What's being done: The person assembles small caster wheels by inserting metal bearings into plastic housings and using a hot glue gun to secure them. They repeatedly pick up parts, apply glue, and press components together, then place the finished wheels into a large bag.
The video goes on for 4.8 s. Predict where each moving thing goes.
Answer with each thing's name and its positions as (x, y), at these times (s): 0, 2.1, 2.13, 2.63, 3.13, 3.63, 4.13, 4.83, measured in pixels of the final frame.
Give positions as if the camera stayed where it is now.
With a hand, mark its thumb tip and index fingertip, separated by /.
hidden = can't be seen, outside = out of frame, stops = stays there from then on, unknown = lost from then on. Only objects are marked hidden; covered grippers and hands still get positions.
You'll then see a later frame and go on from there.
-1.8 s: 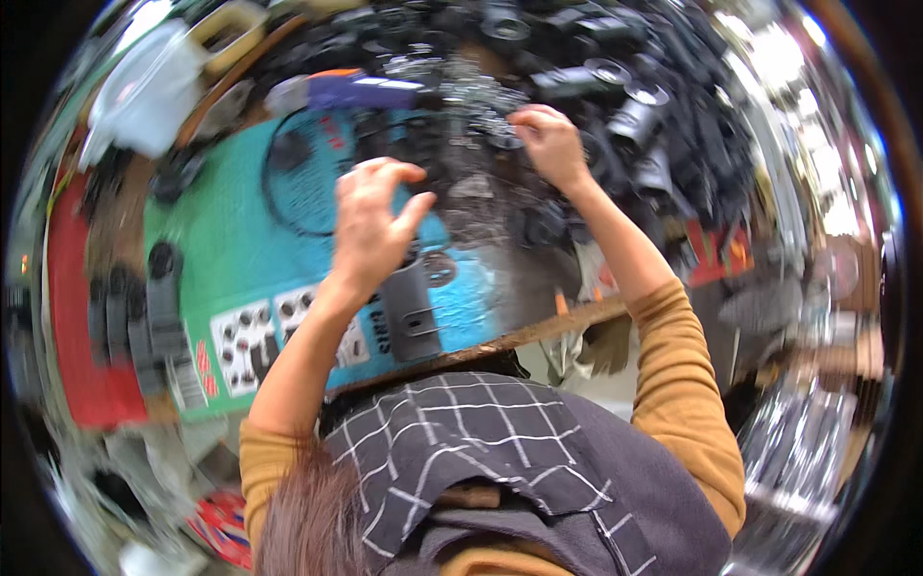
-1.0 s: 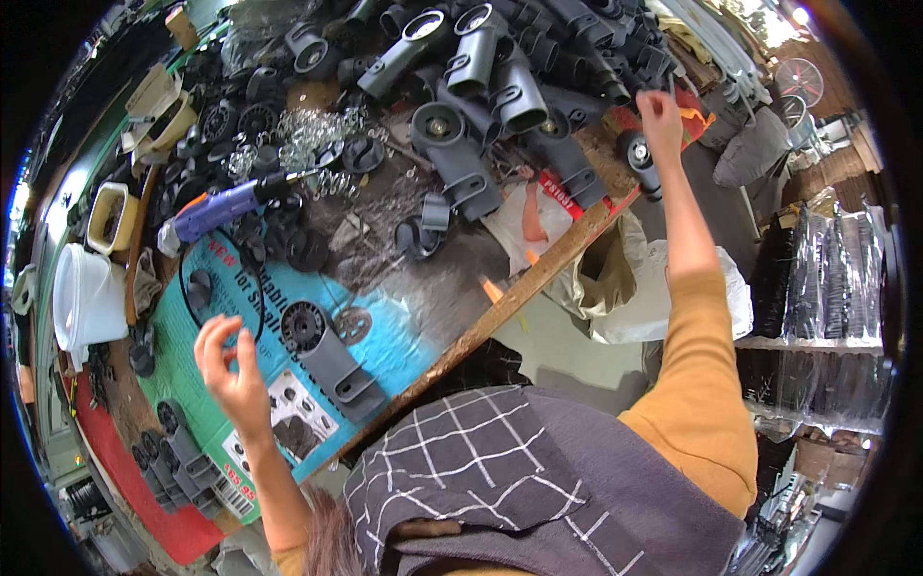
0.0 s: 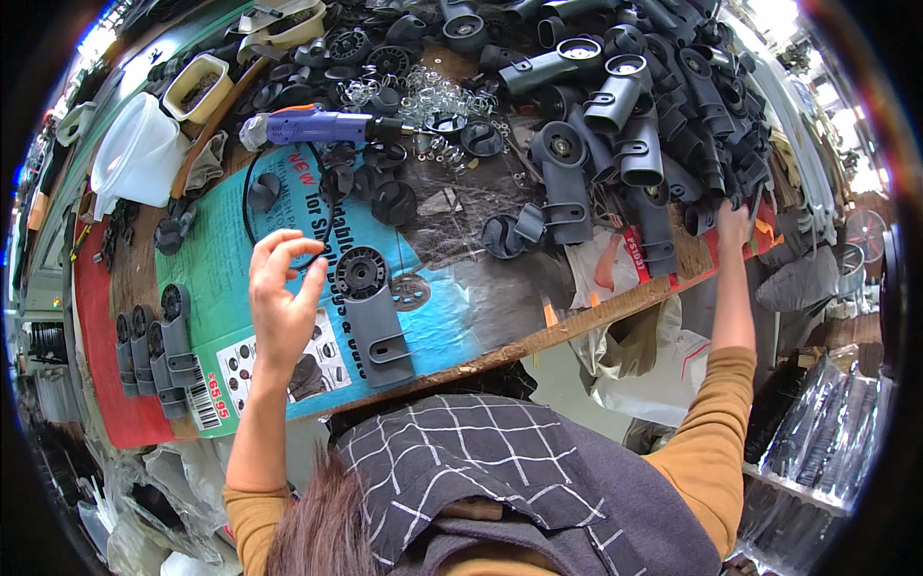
round slotted plastic cap: hidden hidden hidden hidden (348, 186) (443, 268) (366, 265) (379, 275)
left hand: (320, 264)/(316, 249) (387, 298)/(347, 248) (378, 293)/(344, 247) (277, 268)/(270, 264) (332, 210)/(318, 178) (386, 310)/(347, 245) (380, 299)/(351, 251) (381, 298)/(361, 280)
right hand: (726, 187)/(736, 195) (381, 272)/(358, 256) (382, 275)/(355, 256) (420, 33)/(409, 18) (365, 169)/(363, 152) (455, 276)/(449, 247) (388, 275)/(365, 247) (390, 294)/(372, 263)

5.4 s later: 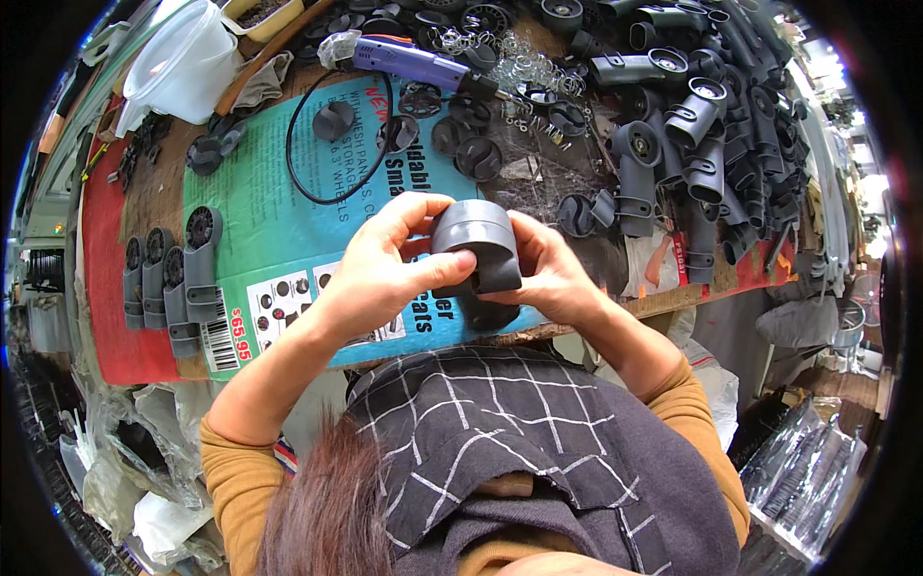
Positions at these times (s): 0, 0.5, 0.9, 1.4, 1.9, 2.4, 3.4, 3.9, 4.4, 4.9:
purple electric screwdriver: (411, 63) (411, 63) (411, 63) (411, 63) (411, 63) (411, 63) (411, 63) (452, 75) (501, 79) (633, 152)
gray plastic housing: (476, 266) (441, 242) (451, 279) (447, 284) (454, 284) (457, 291) (467, 283) (471, 283) stops
left hand: (469, 262)/(460, 212) (458, 228)/(425, 189) (469, 244)/(442, 201) (468, 247)/(448, 208) (472, 245)/(441, 200) (475, 244)/(438, 197) (479, 232)/(468, 226) (481, 230)/(468, 223) (481, 226)/(470, 217) (480, 226)/(471, 215)
right hand: (479, 293)/(471, 233) (452, 269)/(453, 244) (459, 214)/(454, 221) (533, 129)/(537, 128) (527, 133)/(533, 129) (452, 226)/(456, 223) (461, 166)/(473, 148) (453, 93)/(451, 70) (472, 122)/(494, 82) (730, 170)/(624, 68)

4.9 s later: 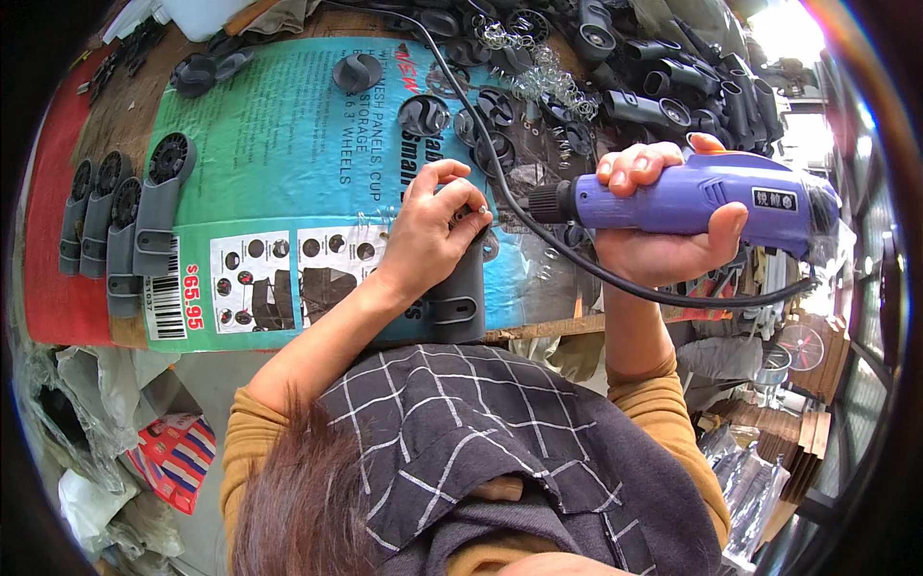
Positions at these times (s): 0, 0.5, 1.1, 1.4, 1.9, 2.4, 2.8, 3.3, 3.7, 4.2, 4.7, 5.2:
purple electric screwdriver: (692, 199) (676, 196) (640, 220) (625, 224) (600, 204) outside (406, 14) (395, 14) stops
gray plastic housing: (460, 276) (461, 278) (466, 283) (469, 286) (472, 292) (465, 268) (449, 256) (550, 137) (626, 54) stops
gray plastic housing: (160, 202) (160, 202) (160, 202) (160, 202) (160, 202) (160, 202) (160, 202) (160, 202) (168, 182) (424, 275) (458, 268) (456, 253)
small metal spring: hidden hidden hidden hidden hidden hidden hidden hidden hidden (491, 186) (458, 209) (460, 196)
left hand: (482, 219)/(477, 206) (487, 223)/(477, 209) (483, 225)/(470, 207) (484, 222)/(479, 182) (480, 217)/(477, 183) (486, 215)/(470, 186) (455, 188)/(454, 163) (424, 255)/(431, 189) (199, 176)/(167, 131) (444, 262)/(402, 170) (474, 262)/(429, 181) (461, 250)/(431, 173)
right hand: (753, 232)/(694, 130) (724, 221)/(660, 121) (673, 274)/(622, 129) (648, 284)/(590, 123) (625, 266)/(553, 111) outside (424, 45)/(446, 13) (671, 44)/(670, 61) (546, 184)/(548, 167) (480, 205)/(487, 182) (458, 213)/(474, 207) (490, 166)/(512, 139)

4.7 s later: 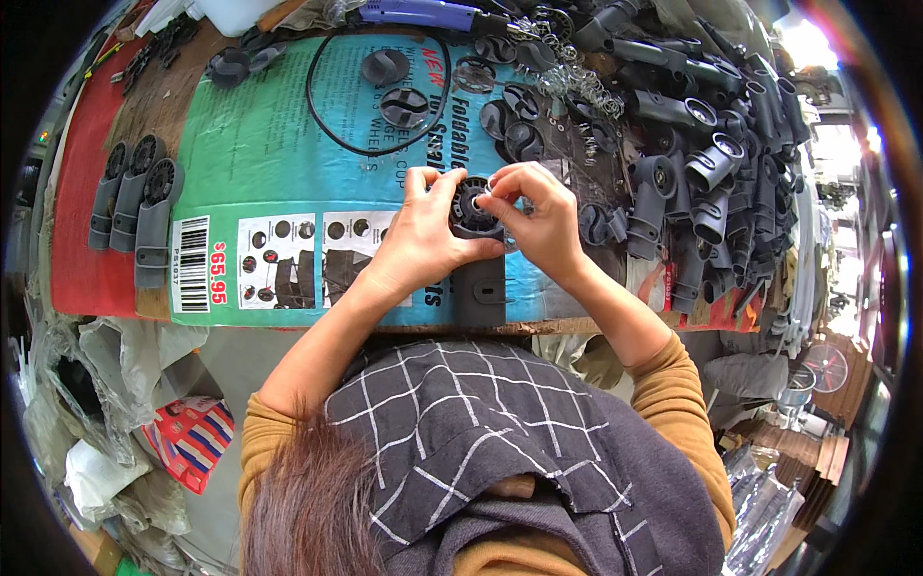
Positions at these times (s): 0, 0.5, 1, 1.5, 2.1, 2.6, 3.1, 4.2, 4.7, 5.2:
gray plastic housing: (479, 256) (477, 241) (477, 227) (475, 243) (473, 238) (473, 248) (473, 247) (474, 258) (503, 278) (492, 222)
round slotted plastic cap: (552, 20) (552, 20) (548, 30) (530, 144) (543, 206) (483, 181) (518, 157) (479, 192) (538, 247) (490, 232)
left hand: (497, 253)/(456, 173) (485, 241)/(458, 165) (486, 246)/(455, 172) (505, 143)/(507, 124) (485, 235)/(451, 156) (481, 225)/(454, 166) (474, 243)/(453, 167) (473, 215)/(454, 184) (526, 241)/(506, 217) (474, 244)/(478, 169)
right hand: (482, 204)/(498, 198) (513, 158)/(535, 133) (557, 42)/(545, 13) (553, 171)/(551, 146) (546, 215)/(554, 185) (500, 200)/(494, 165) (533, 180)/(530, 148) (485, 221)/(479, 183) (515, 277)/(522, 212) (507, 237)/(518, 201)

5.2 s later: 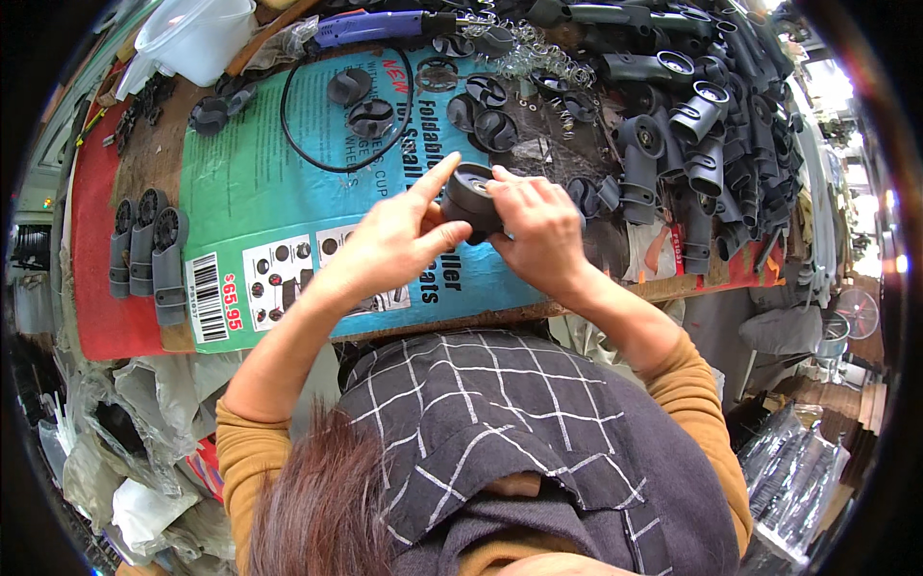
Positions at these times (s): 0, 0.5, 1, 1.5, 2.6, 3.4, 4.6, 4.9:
purple electric screwdriver: (372, 27) (372, 27) (372, 27) (372, 27) (372, 27) outside (609, 134) (584, 154)
gray plastic housing: (473, 213) (478, 250) (463, 256) (469, 251) (468, 253) (471, 261) stops
left hand: (460, 237)/(452, 165) (486, 206)/(457, 167) (485, 223)/(466, 179) (493, 217)/(455, 168) (491, 207)/(466, 171) (487, 201)/(480, 190) (488, 205)/(475, 193) (488, 210)/(472, 196)
right hand: (494, 226)/(495, 188) (489, 198)/(484, 185) (538, 114)/(542, 116) (497, 160)/(504, 157) (504, 127)/(504, 127) (406, 36)/outside (694, 191)/(608, 55) (651, 221)/(584, 62)

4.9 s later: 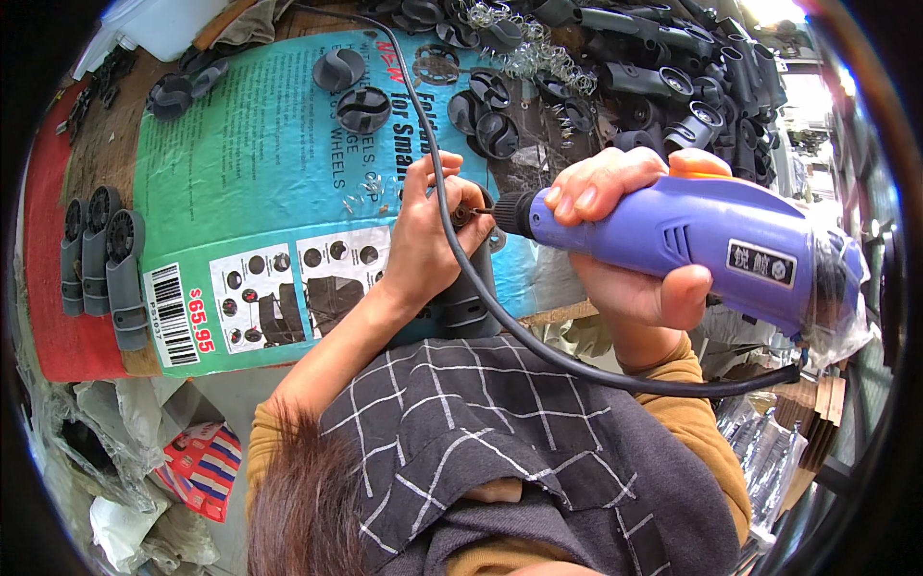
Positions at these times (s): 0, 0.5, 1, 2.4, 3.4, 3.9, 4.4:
purple electric screwdriver: (671, 238) (650, 256) (630, 260) outside outside stops
gray plastic housing: (466, 276) (469, 273) (472, 269) (433, 261) (712, 19) hidden hidden
gray plastic housing: (124, 278) (124, 278) (124, 278) (124, 278) (124, 278) (124, 278) (280, 212)
small metal spring: hidden hidden hidden hidden hidden (420, 102) (440, 158)
left hand: (486, 221)/(472, 206) (472, 224)/(467, 210) (480, 217)/(475, 177) (470, 233)/(450, 159) (337, 221)/(330, 165) (334, 163)/(303, 102) (297, 246)/(245, 167)
right hand: (712, 311)/(670, 123) (655, 356)/(637, 154) (607, 366)/(608, 163) outside (692, 4)/(686, 18) (408, 117)/(398, 104) (436, 173)/(430, 151)

